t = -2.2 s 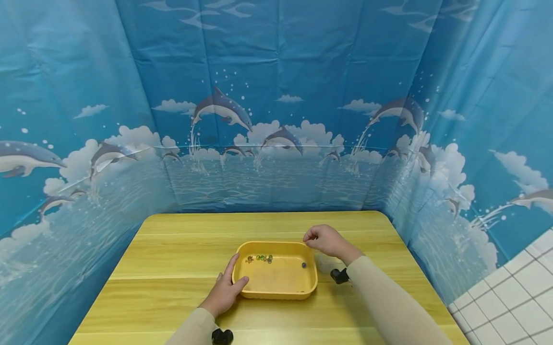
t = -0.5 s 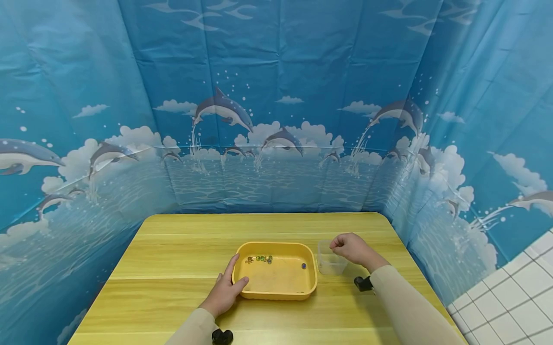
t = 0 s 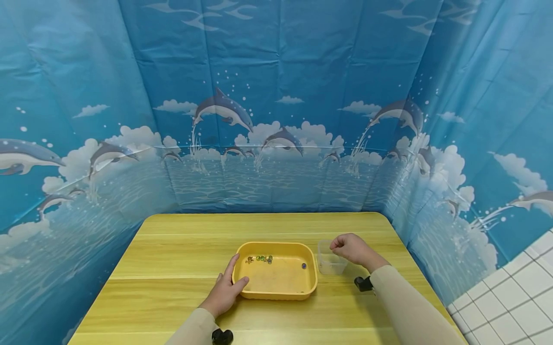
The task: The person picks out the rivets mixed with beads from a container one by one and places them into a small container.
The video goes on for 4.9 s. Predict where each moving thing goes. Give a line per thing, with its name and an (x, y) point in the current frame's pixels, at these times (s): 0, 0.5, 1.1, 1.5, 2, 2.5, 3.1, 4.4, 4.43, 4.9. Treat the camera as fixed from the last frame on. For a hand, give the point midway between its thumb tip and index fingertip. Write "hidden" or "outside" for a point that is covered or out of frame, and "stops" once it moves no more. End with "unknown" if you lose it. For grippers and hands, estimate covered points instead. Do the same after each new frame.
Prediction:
small metal rivet: (331, 250) (331, 250) (331, 254) hidden hidden hidden hidden (327, 262) stops
right hand: (341, 250) (340, 250) (340, 250) (339, 248) (323, 243) (302, 242) (282, 244) (261, 259) stops

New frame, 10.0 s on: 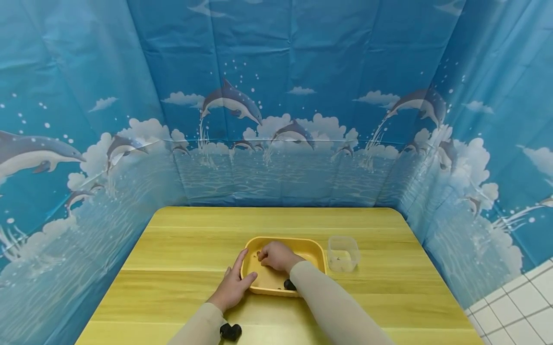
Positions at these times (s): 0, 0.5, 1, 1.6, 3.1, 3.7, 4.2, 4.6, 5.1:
small metal rivet: hidden hidden (259, 255) (261, 254) (272, 248) (285, 238) (298, 236) (308, 234) (322, 235)
right hand: (268, 262) (270, 263) (270, 262) (269, 259) (281, 250) (294, 240) (307, 236) (317, 235) (331, 235)

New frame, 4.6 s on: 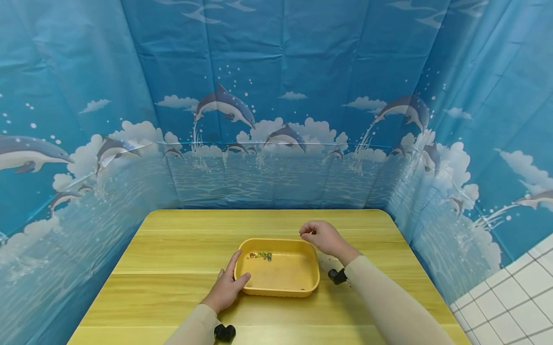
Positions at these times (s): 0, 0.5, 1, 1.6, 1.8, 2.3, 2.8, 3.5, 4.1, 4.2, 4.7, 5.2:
small metal rivet: (301, 235) (314, 235) (325, 237) (329, 238) (330, 239) (330, 240) hidden hidden hidden hidden hidden hidden
right hand: (310, 235) (322, 236) (333, 237) (338, 239) (339, 240) (340, 240) (329, 238) (293, 238) (274, 239) (272, 239) (262, 243) (256, 247)

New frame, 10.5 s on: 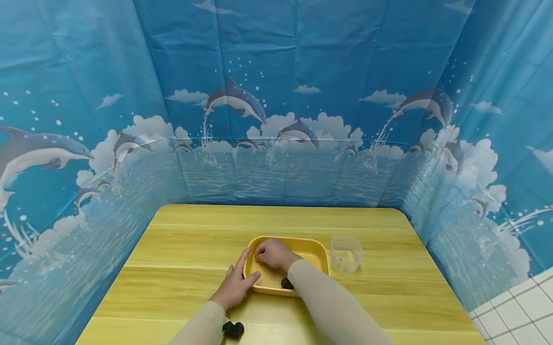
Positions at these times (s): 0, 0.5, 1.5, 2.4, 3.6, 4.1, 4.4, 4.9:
small metal rivet: (256, 258) (260, 253) (275, 249) (293, 239) (327, 237) (337, 240) (340, 241) (338, 252)
right hand: (264, 259) (269, 255) (283, 247) (302, 239) (336, 238) (346, 240) stops

